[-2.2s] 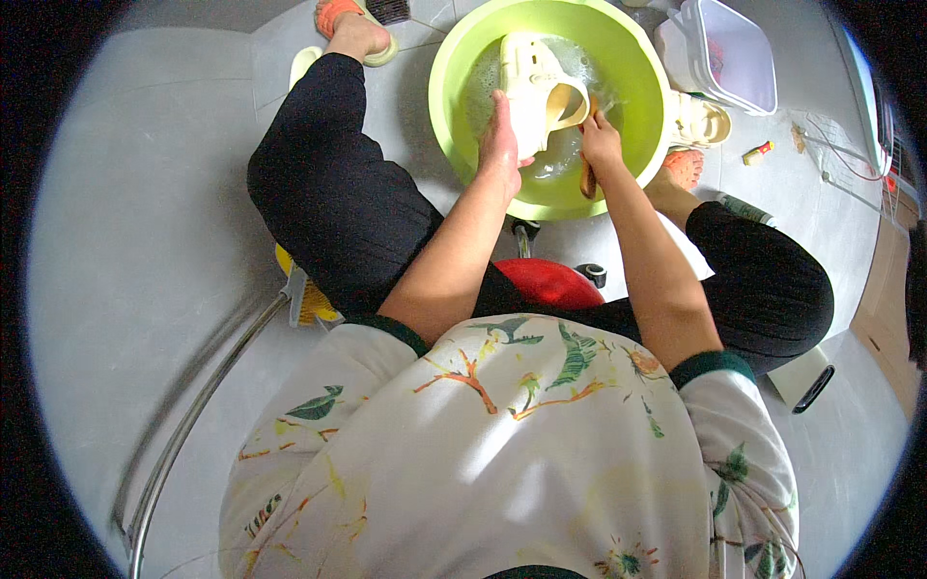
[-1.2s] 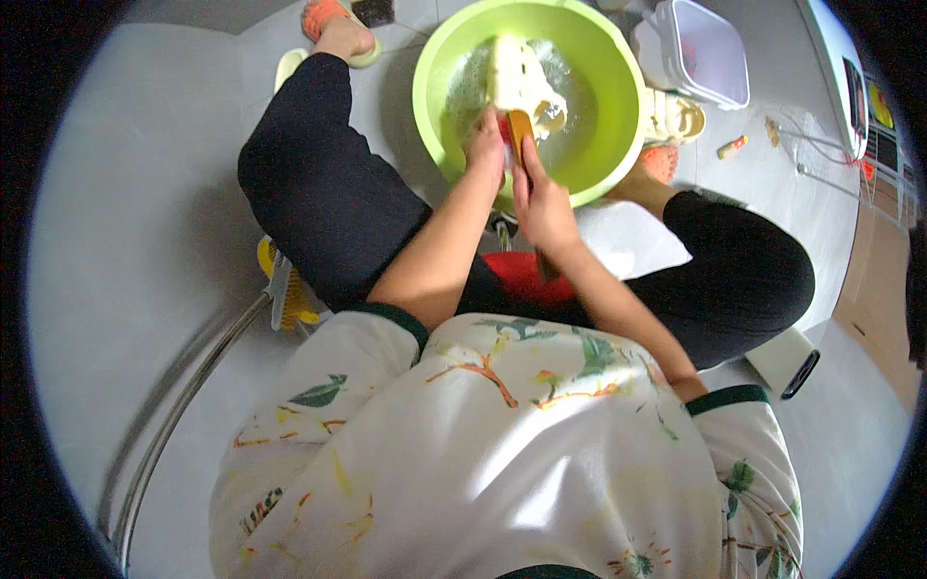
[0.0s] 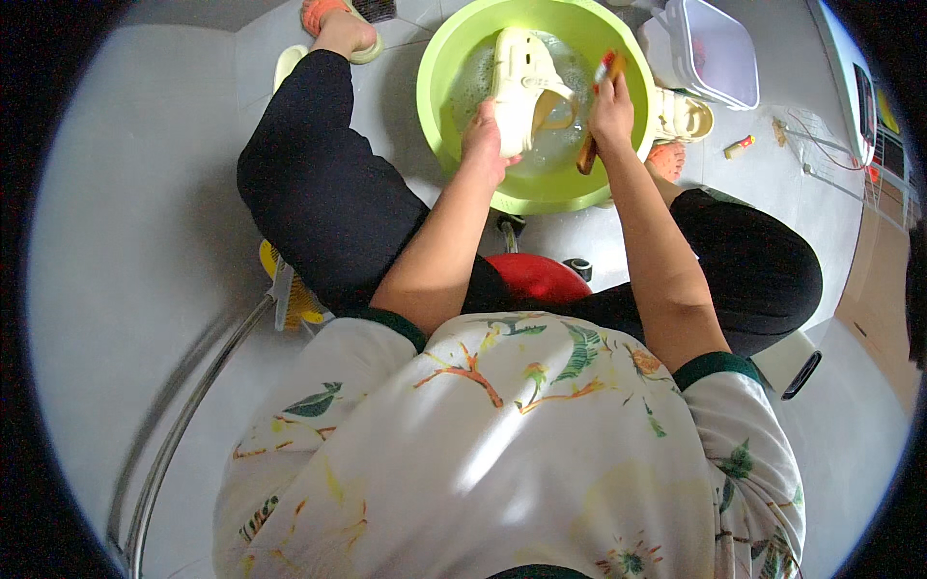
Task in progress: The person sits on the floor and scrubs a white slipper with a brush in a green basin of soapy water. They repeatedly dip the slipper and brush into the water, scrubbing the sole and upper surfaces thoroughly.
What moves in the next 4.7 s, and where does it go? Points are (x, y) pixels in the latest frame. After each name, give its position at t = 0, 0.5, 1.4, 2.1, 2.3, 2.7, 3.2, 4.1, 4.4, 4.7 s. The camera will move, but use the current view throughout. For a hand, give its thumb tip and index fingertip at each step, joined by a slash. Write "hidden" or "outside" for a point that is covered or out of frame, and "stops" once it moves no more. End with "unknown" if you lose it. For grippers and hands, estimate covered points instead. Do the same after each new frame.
cream-white clog slipper: (523, 87) (537, 88) (539, 71) (523, 67) (530, 74) (545, 77) (546, 92) (513, 98) (507, 87) (504, 81)
wooden scrub brush with red and white bristles: (600, 111) (578, 166) (554, 103) (551, 147) (543, 126) (587, 180) (568, 164) (581, 144) (585, 132) (570, 139)
left hand: (488, 97)/(503, 108) (505, 79)/(536, 97) (500, 55)/(546, 67) (486, 69)/(532, 74) (481, 70)/(531, 68) (506, 73)/(559, 77) (529, 105)/(546, 109) (542, 114)/(566, 112) (512, 98)/(545, 95) (502, 91)/(534, 87)
right hand: (596, 80)/(603, 74) (575, 132)/(583, 124) (536, 99)/(545, 63) (534, 143)/(539, 104) (530, 126)/(538, 88) (588, 146)/(598, 126) (561, 138)/(579, 114) (569, 126)/(583, 103) (577, 108)/(588, 100) (553, 116)/(564, 104)

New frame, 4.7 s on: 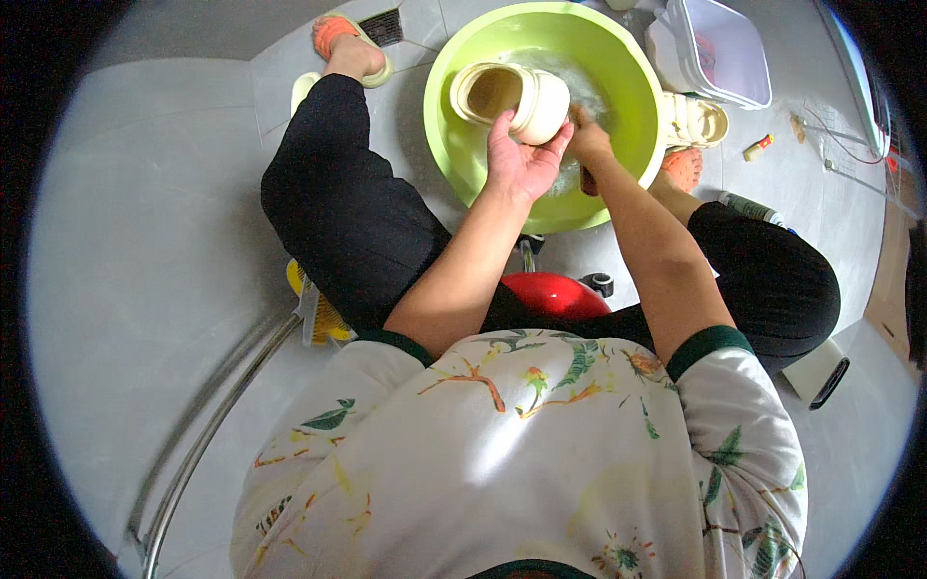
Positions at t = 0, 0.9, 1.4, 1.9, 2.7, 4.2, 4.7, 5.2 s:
cream-white clog slipper: (510, 98) (513, 103) (524, 117) (519, 108) (522, 102) (526, 125) (530, 131) (538, 155)
wooden scrub brush with red and white bristles: (585, 149) (579, 173) (601, 162) (597, 178) (578, 136) (591, 150) (564, 153) (571, 135)
left hand: (509, 108)/(540, 102) (538, 114)/(560, 104) (536, 127)/(556, 116) (523, 118)/(551, 111) (531, 106)/(520, 111) (500, 63)/(506, 79) (507, 63)/(517, 72) (528, 70)/(534, 81)
right hand: (566, 128)/(576, 115) (567, 168)/(575, 132) (585, 128)/(592, 105) (569, 135)/(578, 126) (573, 103)/(575, 89) (577, 131)/(591, 108) (545, 149)/(548, 109) (553, 132)/(558, 89)

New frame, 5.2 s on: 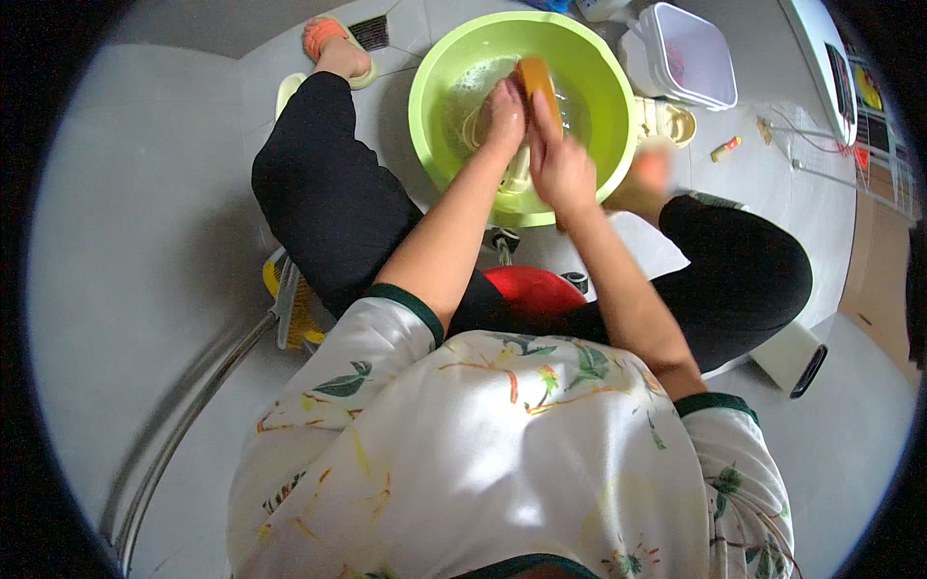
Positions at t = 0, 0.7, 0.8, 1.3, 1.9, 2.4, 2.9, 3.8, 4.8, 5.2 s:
cream-white clog slipper: (514, 156) (517, 158) (520, 157) (517, 128) (524, 144) (525, 128) (506, 138) (480, 147) (495, 142) (494, 147)
wooden scrub brush with red and white bristles: (547, 133) (551, 138) (549, 112) (554, 179) (553, 101) (571, 119) (561, 159) (544, 187) (544, 170) (522, 172)
left hand: (507, 75)/(512, 86) (511, 78)/(515, 91) (507, 76)/(511, 92) (492, 71)/(495, 89) (514, 73)/(518, 83) (511, 79)/(514, 92) (521, 130)/(487, 80) (490, 136)/(456, 85) (495, 133)/(466, 85) (490, 134)/(447, 101)
right hand: (530, 131)/(536, 89) (537, 144)/(542, 107) (527, 112)/(533, 78) (541, 154)/(549, 138) (548, 101)/(556, 73) (569, 95)/(569, 77) (547, 145)/(557, 113) (530, 172)/(530, 142) (528, 149)/(533, 133) (520, 156)/(527, 134)

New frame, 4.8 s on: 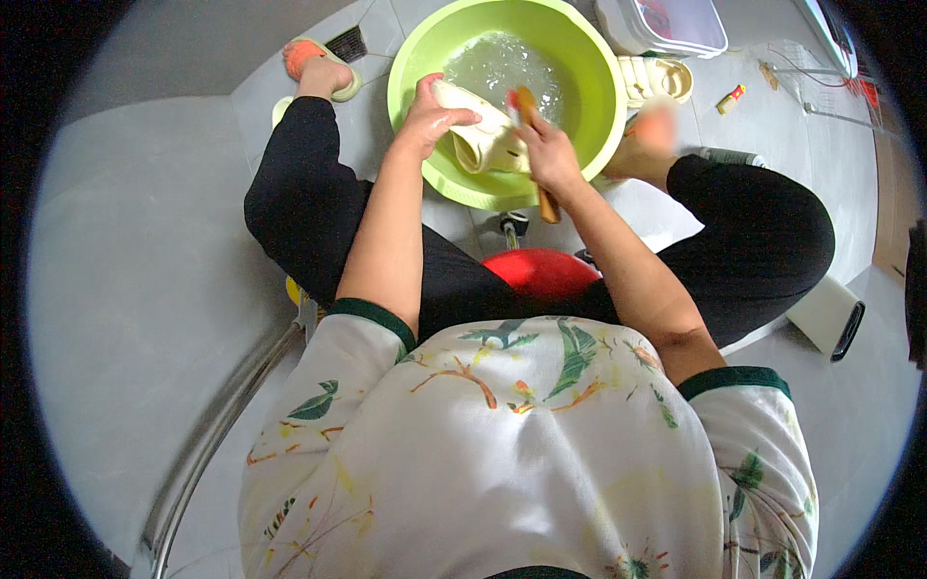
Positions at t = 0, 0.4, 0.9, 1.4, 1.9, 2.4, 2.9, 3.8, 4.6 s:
cream-white clog slipper: (482, 130) (483, 135) (482, 133) (486, 131) (482, 127) (490, 128) (485, 124) (445, 112) (448, 119)
wooden scrub brush with red and white bristles: (536, 151) (514, 156) (504, 151) (544, 110) (541, 119) (558, 145) (553, 120) (509, 134) (507, 129)
left hand: (479, 121)/(443, 79) (474, 124)/(428, 98) (476, 125)/(426, 110) (476, 119)/(422, 107) (466, 116)/(412, 108) (477, 118)/(420, 107) (469, 112)/(412, 111) (451, 104)/(386, 92) (451, 122)/(393, 107)
right hand: (515, 132)/(519, 114) (508, 141)/(513, 117) (502, 135)/(506, 115) (531, 97)/(536, 78) (520, 104)/(520, 90) (538, 121)/(544, 102) (542, 103)/(550, 82) (500, 117)/(504, 107) (493, 113)/(498, 109)

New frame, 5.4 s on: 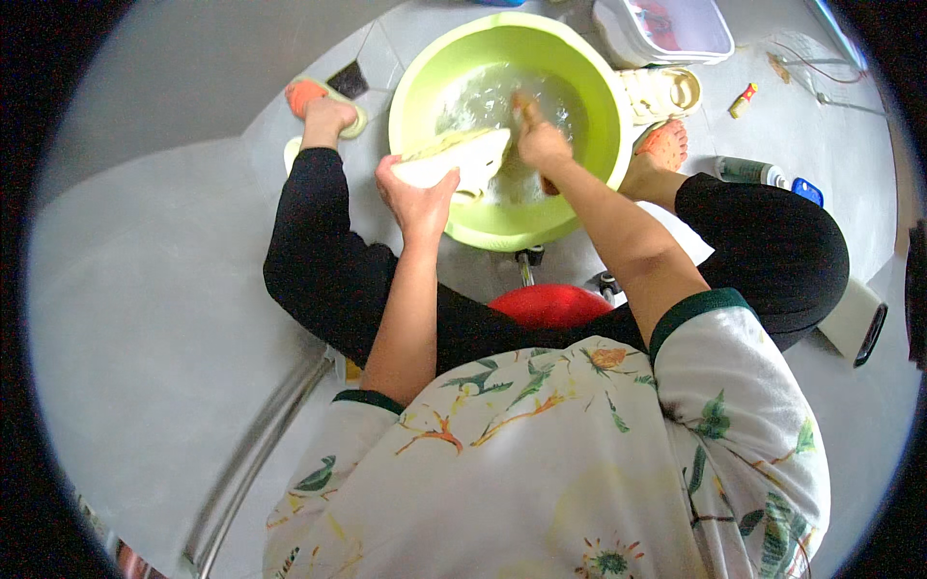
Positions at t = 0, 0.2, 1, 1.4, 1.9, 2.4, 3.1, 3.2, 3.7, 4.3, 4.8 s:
cream-white clog slipper: (458, 159) (465, 152) (472, 143) (466, 147) (482, 145) (500, 148) (487, 148) (506, 143) (499, 150) (467, 133) (482, 134)
wooden scrub brush with red and white bristles: (535, 142) (532, 153) (483, 175) (563, 189) (513, 139) (536, 111) (521, 186) (507, 190) (545, 161) (536, 154) (536, 111)
left hand: (454, 168)/(395, 152) (453, 164)/(396, 151) (469, 156)/(417, 128) (477, 154)/(406, 121) (500, 162)/(438, 116) (509, 174)/(459, 113) (480, 165)/(439, 131) (483, 167)/(450, 136) (484, 180)/(455, 147) (483, 183)/(443, 162) (479, 187)/(461, 166)
right hand: (527, 124)/(536, 104) (514, 136)/(521, 122) (486, 174)/(480, 140) (540, 179)/(537, 148) (486, 130)/(482, 100) (510, 94)/(512, 77) (509, 172)/(511, 135) (497, 186)/(496, 151) (525, 149)/(530, 125) (525, 140)/(533, 121) (512, 107)/(520, 87)

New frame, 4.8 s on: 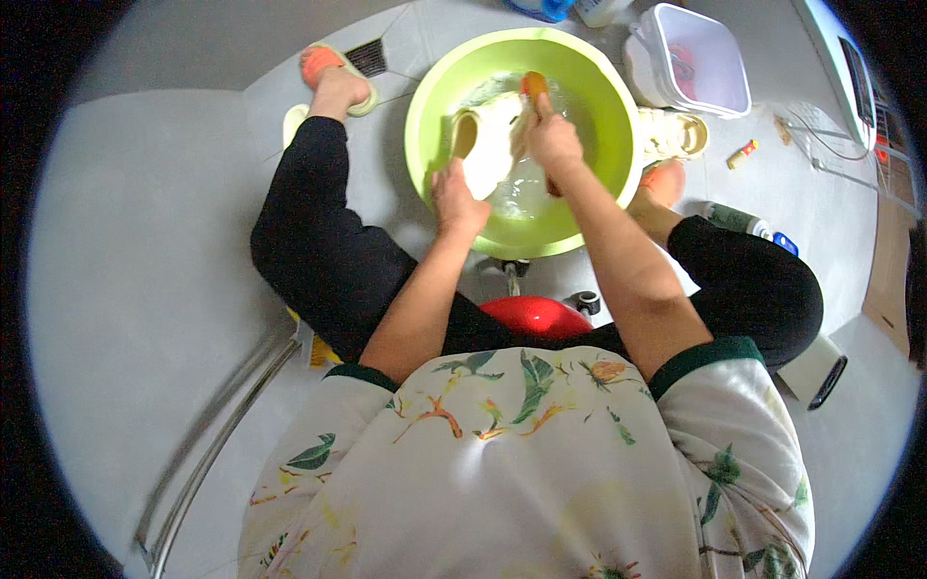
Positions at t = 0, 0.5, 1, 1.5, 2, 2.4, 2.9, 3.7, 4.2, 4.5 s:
cream-white clog slipper: (488, 143) (490, 140) (488, 138) (492, 137) (486, 138) (483, 135) (472, 130) (487, 135) (497, 142) (495, 143)
wooden scrub brush with red and white bristles: (545, 130) (558, 146) (537, 137) (543, 132) (539, 164) (544, 143) (512, 109) (510, 170) (545, 148) (532, 172)
left hand: (476, 195)/(463, 172) (470, 197)/(456, 170) (479, 197)/(465, 172) (484, 197)/(467, 170) (476, 199)/(457, 174) (474, 194)/(453, 171) (476, 183)/(452, 163) (504, 195)/(470, 171) (514, 195)/(486, 172) (512, 199)/(482, 173)
right hand: (524, 123)/(533, 104) (550, 138)/(555, 118) (524, 136)/(535, 111) (529, 127)/(541, 101) (525, 148)/(545, 124) (537, 136)/(550, 119) (504, 120)/(508, 94) (506, 175)/(509, 144) (528, 146)/(537, 123) (522, 172)/(531, 142)

